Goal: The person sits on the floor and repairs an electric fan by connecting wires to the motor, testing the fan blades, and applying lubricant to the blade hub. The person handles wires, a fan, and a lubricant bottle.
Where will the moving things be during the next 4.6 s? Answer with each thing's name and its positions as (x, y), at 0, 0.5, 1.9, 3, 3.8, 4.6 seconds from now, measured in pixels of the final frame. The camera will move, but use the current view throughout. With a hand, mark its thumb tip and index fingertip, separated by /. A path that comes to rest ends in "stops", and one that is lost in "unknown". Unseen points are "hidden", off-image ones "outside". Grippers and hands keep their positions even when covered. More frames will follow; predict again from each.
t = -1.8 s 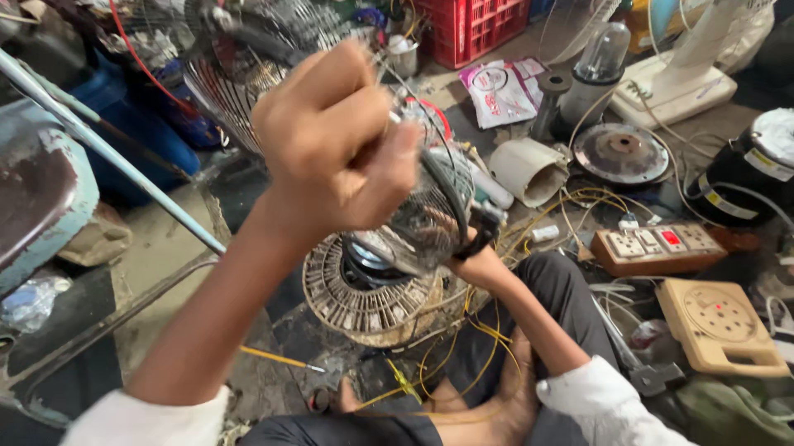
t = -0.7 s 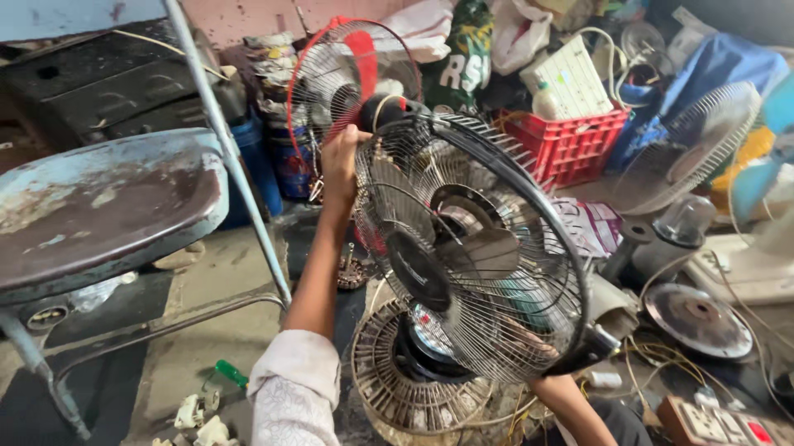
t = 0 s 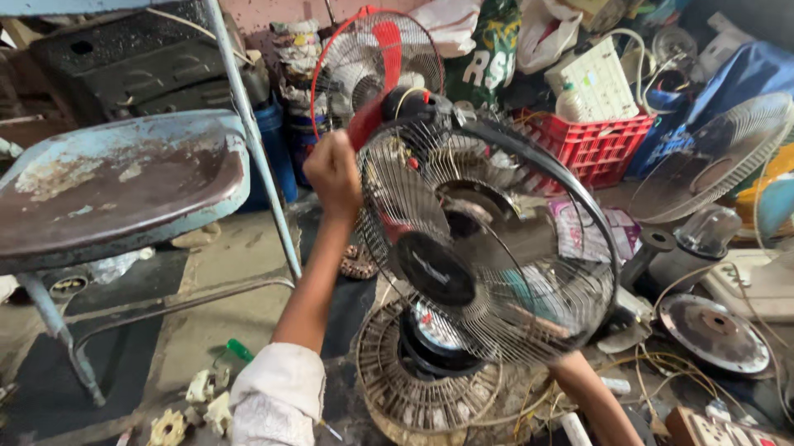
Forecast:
black table fan with metal blades: (474, 242) (468, 237) (448, 264) (432, 252) (446, 256) (450, 252)
round wire front fan grille: (444, 263) (444, 261) (425, 282) (400, 400) outside outside
left hand: (350, 127)/(360, 140) (462, 109)/(448, 108) (405, 288)/(391, 216) outside outside outside
right hand: (521, 328)/(512, 309) (519, 335)/(512, 314) (494, 319)/(482, 302) (504, 349)/(493, 323) (562, 368)/(557, 346) (496, 435)/(501, 360)

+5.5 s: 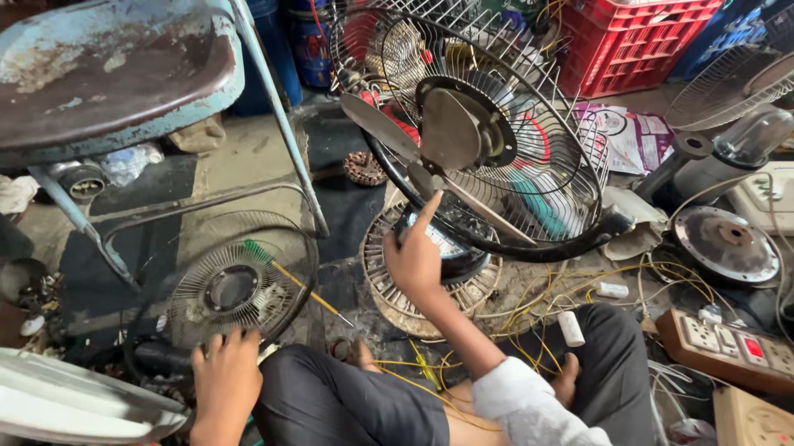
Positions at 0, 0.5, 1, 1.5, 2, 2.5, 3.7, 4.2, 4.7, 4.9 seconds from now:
round wire front fan grille: (230, 289) (254, 269) stops
left hand: (254, 357)/(256, 326) (338, 310)/(319, 280) (322, 339)/(320, 330) (338, 336)/(335, 329) (344, 336)/(341, 331) (344, 337)/(341, 334) (553, 44)/(517, 14) outside (460, 191)/(394, 122) (408, 163)/(478, 150)
right hand: (388, 233)/(447, 196) (356, 140)/(364, 135) (550, 206)/(524, 139) (387, 205)/(433, 180) (495, 173)/(532, 118) (339, 133)/(346, 132) (514, 234)/(520, 188) (501, 256)/(496, 224) (543, 264)/(575, 227) (548, 263)/(563, 238)

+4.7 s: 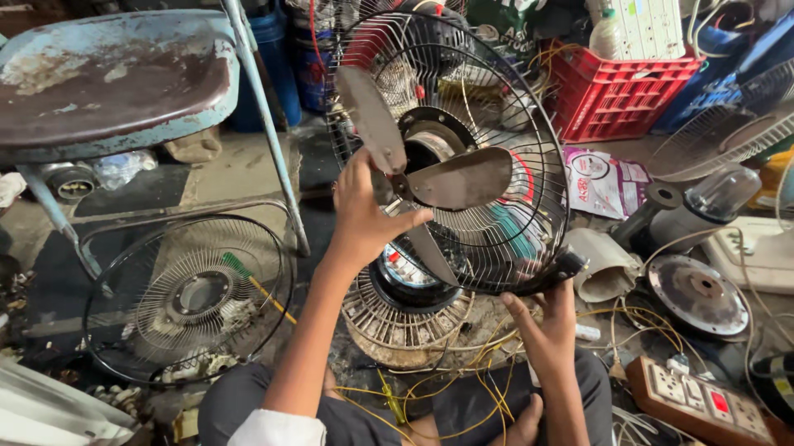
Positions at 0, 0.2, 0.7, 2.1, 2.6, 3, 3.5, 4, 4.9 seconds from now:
black table fan with metal blades: (434, 173) (436, 176) (435, 175) (438, 184) (439, 180) (438, 177) (445, 179) (435, 180) (400, 172)
left hand: (428, 221)/(371, 150) (380, 190)/(443, 183) (421, 205)/(366, 149) (300, 134)/(351, 142) (318, 195)/(339, 205) (408, 366)/(393, 350) (393, 426)/(369, 406) (373, 316)/(368, 320) (283, 312)/(296, 308)
right hand: (507, 299)/(540, 265) (514, 298)/(530, 275) (518, 299)/(529, 275) (515, 303)/(524, 284) (515, 304)/(524, 286) (518, 304)/(525, 283) (526, 303)/(528, 287) (439, 365)/(487, 289) (396, 258)/(377, 172)

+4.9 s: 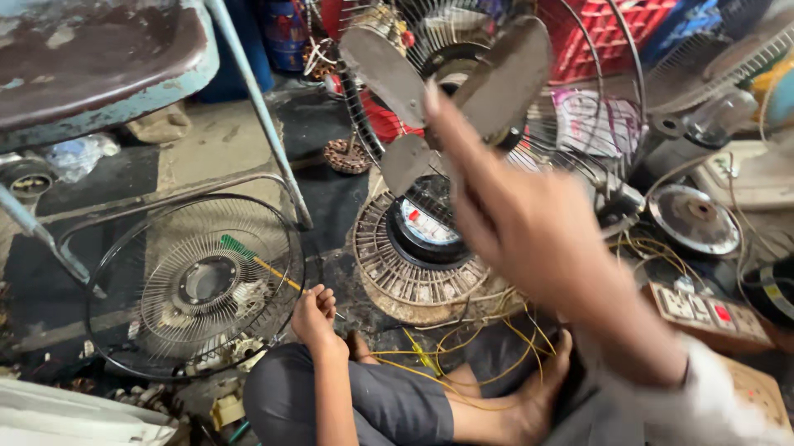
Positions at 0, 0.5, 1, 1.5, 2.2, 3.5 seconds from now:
black table fan with metal blades: (459, 111) (493, 197) stops
yellow wires: (478, 347) (478, 347) (478, 347) (504, 338) (487, 304) (492, 314)
small white cylindrical capacitor: hidden (564, 309) (564, 309) (533, 299) (509, 268) (509, 268)
left hand: (306, 285)/(318, 279) (304, 283)/(314, 280) (312, 286)/(317, 287) (366, 322)/(371, 329) (434, 324)/(430, 306) (442, 435)/(424, 426)
right hand: (465, 206)/(452, 110) (456, 398)/(461, 382) (603, 354)/(603, 343) (535, 330)/(559, 295) (647, 333)/(644, 317) outside

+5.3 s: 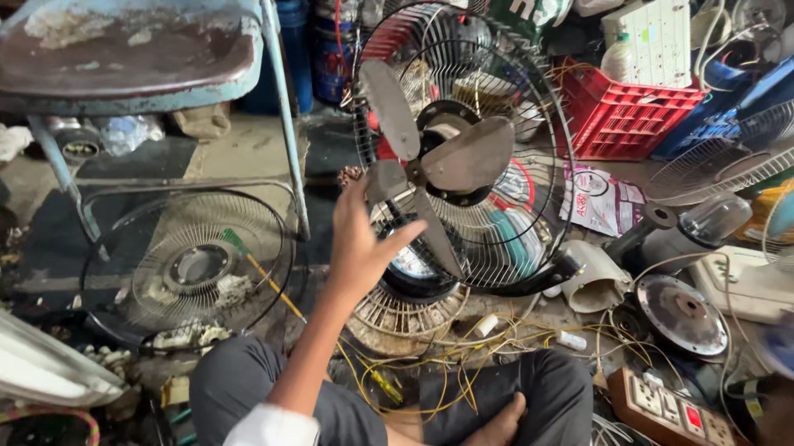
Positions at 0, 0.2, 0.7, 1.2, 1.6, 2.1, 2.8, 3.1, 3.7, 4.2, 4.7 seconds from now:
black table fan with metal blades: (449, 173) (448, 171) (448, 175) (445, 176) (451, 172) (453, 172) (465, 182) stops
lubricant bottle with blue nozzle: hidden (678, 281) (656, 192) (530, 196) (475, 153) (484, 154) (503, 168) (500, 164) (506, 170) stops
left hand: (417, 228)/(371, 181) (441, 202)/(401, 148) (414, 195)/(413, 142) (420, 195)/(400, 147) (427, 197)/(401, 147) (427, 200)/(401, 150) (428, 205)/(402, 157) stops

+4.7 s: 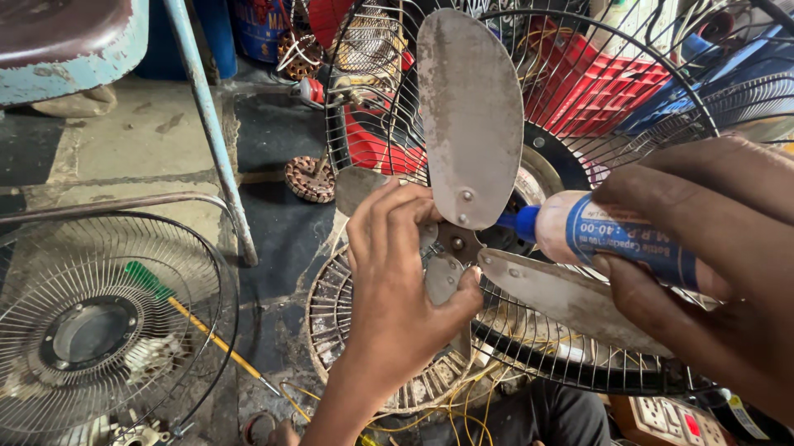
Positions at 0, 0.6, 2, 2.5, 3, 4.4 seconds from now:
black table fan with metal blades: (500, 221) (501, 221) (466, 206) (467, 202) (456, 195) (485, 214)
lubricant bottle with blue nozzle: (614, 238) (613, 241) hidden hidden hidden (760, 428)
left hand: (468, 278)/(429, 201) (469, 280)/(428, 202) (384, 253)/(354, 199) (439, 424)/(394, 413) (532, 435)/(469, 392) outside/(441, 444)
right hand: (612, 267)/(609, 181) (608, 276)/(608, 185) (720, 415)/(739, 391) unknown

